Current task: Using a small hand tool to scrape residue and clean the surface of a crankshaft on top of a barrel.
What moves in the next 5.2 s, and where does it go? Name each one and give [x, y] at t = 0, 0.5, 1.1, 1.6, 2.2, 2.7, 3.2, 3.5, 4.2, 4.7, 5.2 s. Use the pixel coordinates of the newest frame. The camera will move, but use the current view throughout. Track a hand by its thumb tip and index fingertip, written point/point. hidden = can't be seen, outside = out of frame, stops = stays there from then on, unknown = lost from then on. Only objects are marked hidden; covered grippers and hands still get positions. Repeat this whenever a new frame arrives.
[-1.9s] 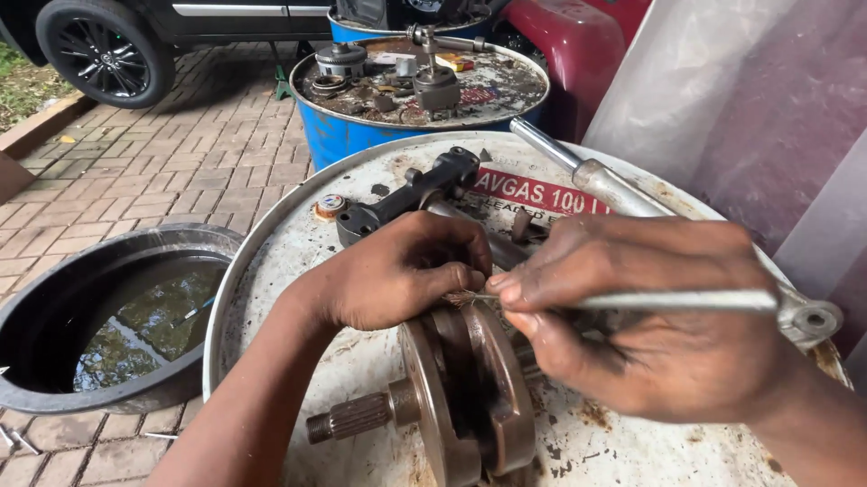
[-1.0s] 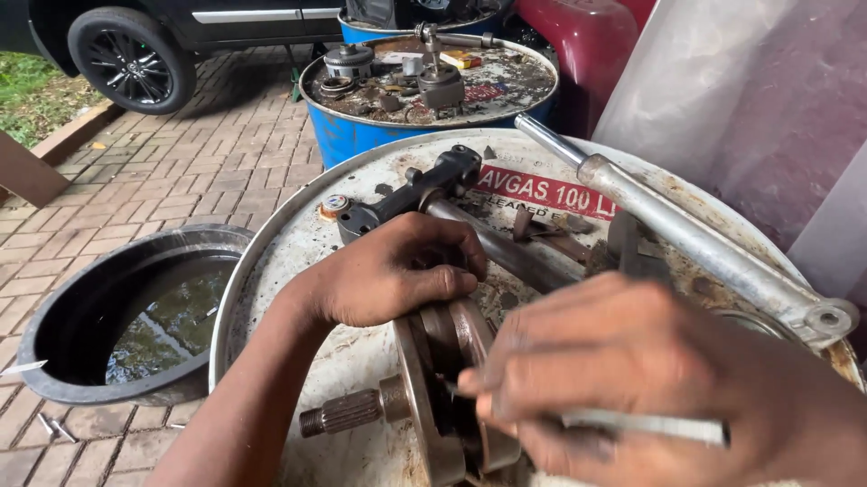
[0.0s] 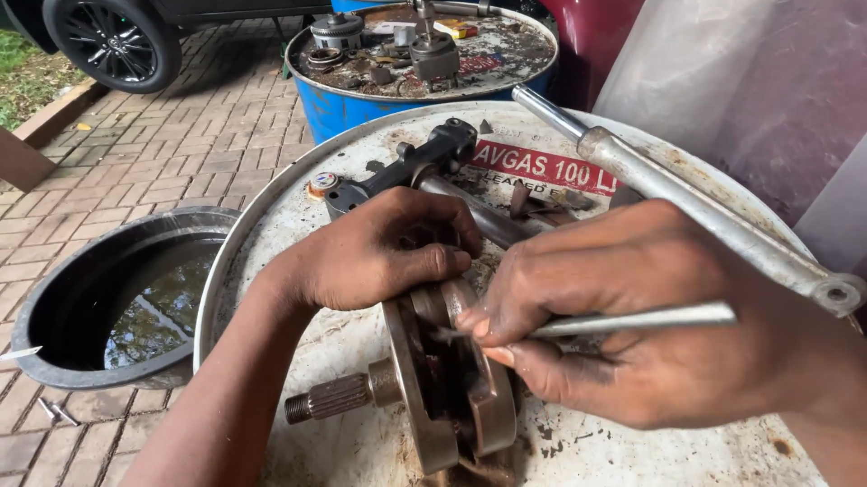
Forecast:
thin metal scraper tool: [585, 326] [575, 319] [615, 450] [587, 443] [557, 435] [491, 458] hidden hidden hidden hidden hidden
left hand: [468, 261]/[471, 264] [461, 260]/[469, 261] [473, 260]/[471, 262] [477, 260]/[475, 259] [478, 262]/[474, 262] [475, 259]/[461, 264] [478, 260]/[464, 268] [481, 258]/[464, 267] [482, 263]/[465, 267] [483, 254]/[457, 271] [485, 253]/[457, 273]
right hand: [494, 357]/[511, 338] [480, 344]/[458, 303] [496, 445]/[465, 427] [484, 393]/[449, 384] [470, 404]/[420, 364] [442, 442]/[441, 422] [443, 474]/[396, 433] [441, 480]/[420, 458] outside outside/[495, 485] [463, 428]/[432, 403]

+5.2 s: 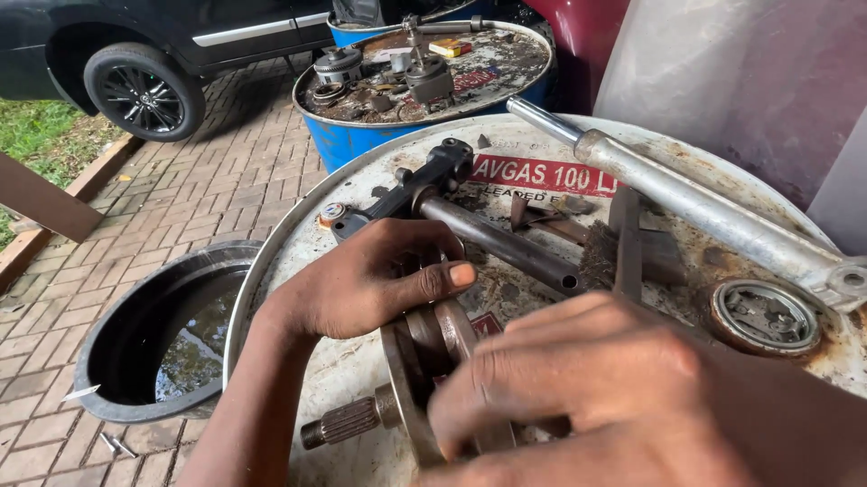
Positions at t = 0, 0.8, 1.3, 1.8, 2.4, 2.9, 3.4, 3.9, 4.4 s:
thin metal scraper tool: hidden [511, 463] [532, 424] [526, 424] [565, 425] [585, 446] [572, 447] [560, 449] [548, 451]
right hand: [435, 440]/[409, 419] [428, 460]/[391, 428] [415, 424]/[426, 376] [427, 433]/[484, 436] [462, 390]/[451, 396] [459, 408]/[472, 412] [425, 442]/[493, 444] [428, 475]/[492, 469] [440, 412]/[500, 412]

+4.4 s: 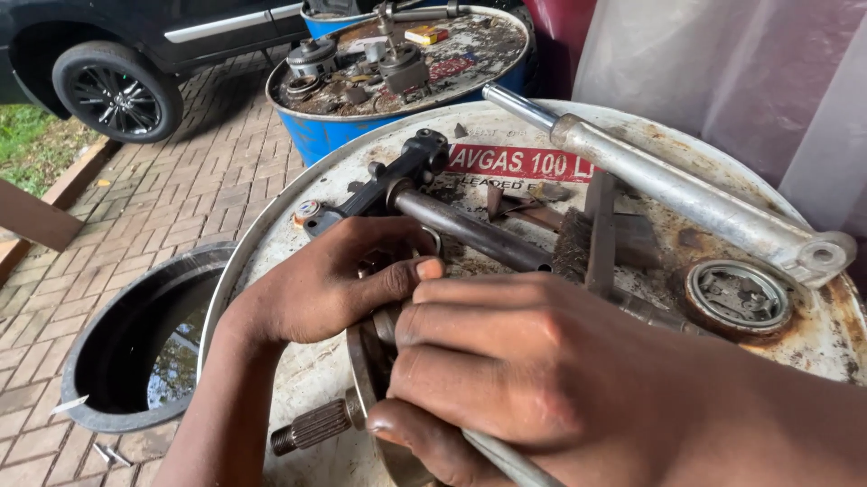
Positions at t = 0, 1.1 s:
right hand: [381, 418]/[450, 412] [374, 462]/[452, 457]

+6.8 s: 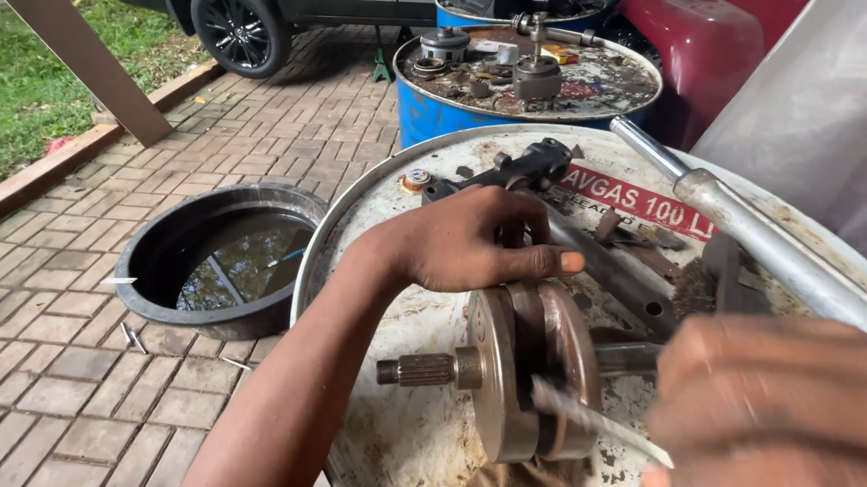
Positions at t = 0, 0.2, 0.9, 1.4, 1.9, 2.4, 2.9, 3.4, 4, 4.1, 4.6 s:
thin metal scraper tool: hidden hidden [800, 469] [777, 459] [769, 467] [768, 448] [769, 426] [600, 410] outside outside [604, 406]
left hand: [575, 264]/[545, 269] [581, 264]/[569, 265] [587, 266]/[576, 264] [587, 263]/[575, 266] [587, 267]/[569, 270] [590, 267]/[558, 275] stops

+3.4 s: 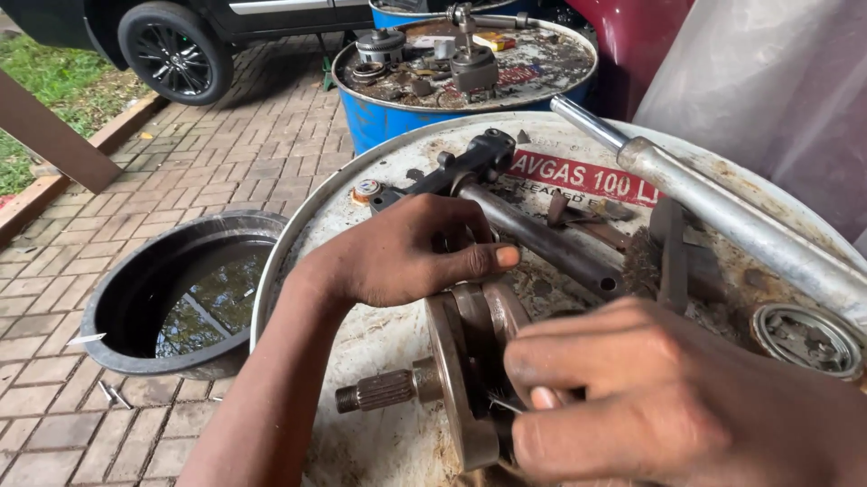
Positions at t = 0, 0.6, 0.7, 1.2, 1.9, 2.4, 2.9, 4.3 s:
thin metal scraper tool: [509, 407] [677, 473] [655, 456] [512, 403] [657, 450] [670, 444] [680, 447] [686, 448]
right hand: [527, 456]/[582, 437] [536, 417]/[587, 436] [538, 413]/[582, 431] [551, 461]/[575, 444] [536, 403]/[578, 417] [539, 396]/[577, 414] [525, 395]/[588, 428] [535, 390]/[559, 422]

